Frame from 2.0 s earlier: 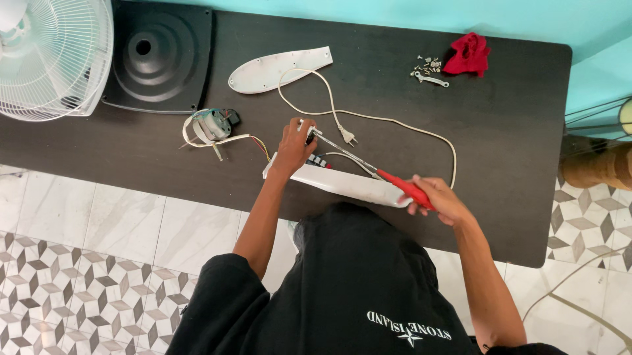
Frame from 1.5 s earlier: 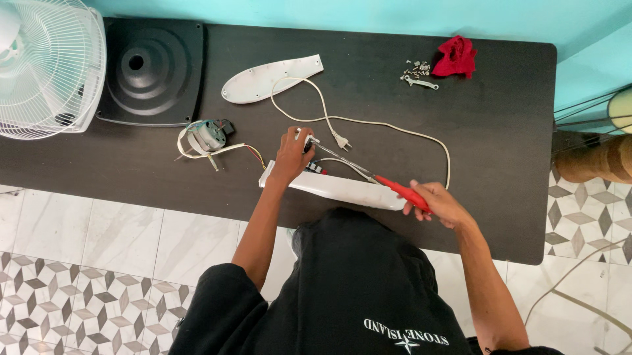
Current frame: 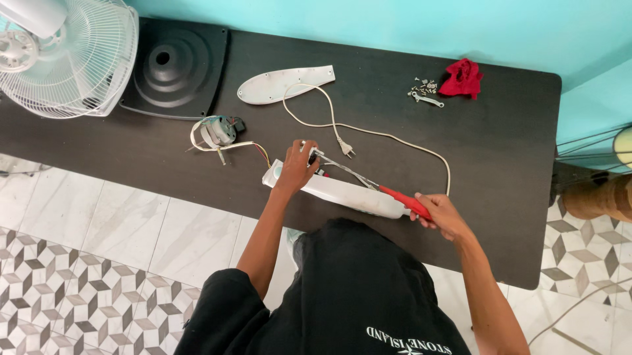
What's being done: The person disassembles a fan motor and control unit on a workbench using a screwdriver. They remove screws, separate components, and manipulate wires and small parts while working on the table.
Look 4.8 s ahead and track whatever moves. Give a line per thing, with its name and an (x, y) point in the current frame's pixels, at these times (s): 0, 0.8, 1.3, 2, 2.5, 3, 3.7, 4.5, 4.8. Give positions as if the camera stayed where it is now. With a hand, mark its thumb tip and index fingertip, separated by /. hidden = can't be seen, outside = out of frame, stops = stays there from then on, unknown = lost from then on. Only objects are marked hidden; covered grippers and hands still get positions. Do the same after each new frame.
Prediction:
red-handled screwdriver: (385, 190) (398, 191) (413, 184) (421, 181) (422, 181) (428, 177) (446, 170) (437, 169) (437, 170)
white plastic gearbox housing: (311, 155) (318, 156) (339, 148) (354, 157) (373, 167) (377, 170) stops
small black gearbox cover: (313, 161) (321, 162) (342, 153) (360, 163) (371, 176) (382, 189) stops
left hand: (318, 161)/(317, 146) (324, 162)/(323, 146) (342, 156)/(341, 140) (355, 168)/(361, 157) (374, 187)/(380, 169) (380, 138)/(376, 130) (385, 130)/(382, 130) (416, 113)/(415, 104) (402, 113)/(401, 103)
right hand: (417, 194)/(408, 207) (421, 206)/(419, 191) (430, 193)/(438, 188) (423, 201)/(442, 195) (427, 201)/(441, 197) (429, 201)/(442, 198) (439, 200)/(451, 198) (433, 207)/(443, 196) (432, 206)/(440, 194)

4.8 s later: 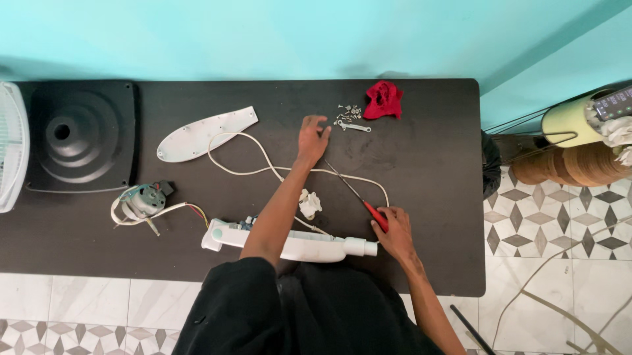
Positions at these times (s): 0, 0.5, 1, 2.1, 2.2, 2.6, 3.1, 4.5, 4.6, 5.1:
red-handled screwdriver: (364, 202) (366, 217) stops
white plastic gearbox housing: (310, 205) (305, 196) (300, 196) (305, 200) (305, 200) (305, 200) (305, 200) (305, 200) (305, 200) (315, 198)
small cream gear: hidden hidden (303, 210) (360, 205) (363, 201) (369, 193) (361, 163) (356, 130) stops
small black gearbox cover: (323, 223) (323, 223) (323, 223) hidden hidden hidden (343, 213) (379, 137) (379, 137) (376, 130)
left hand: (329, 129)/(325, 119) (307, 208)/(312, 204) (300, 204)/(299, 202) (346, 203)/(339, 200) (339, 209)/(326, 210) (330, 218)/(327, 209) (344, 212)/(343, 209) (331, 202)/(331, 199) (327, 203)/(327, 200) (321, 207)/(316, 191)
right hand: (374, 223)/(380, 209) (354, 220)/(357, 210) (364, 230)/(365, 221) (357, 214)/(361, 199) (361, 210)/(365, 193) (366, 197)/(372, 189) (359, 169)/(360, 158) (377, 140)/(384, 134) (374, 136)/(382, 130) (372, 170)/(374, 166)

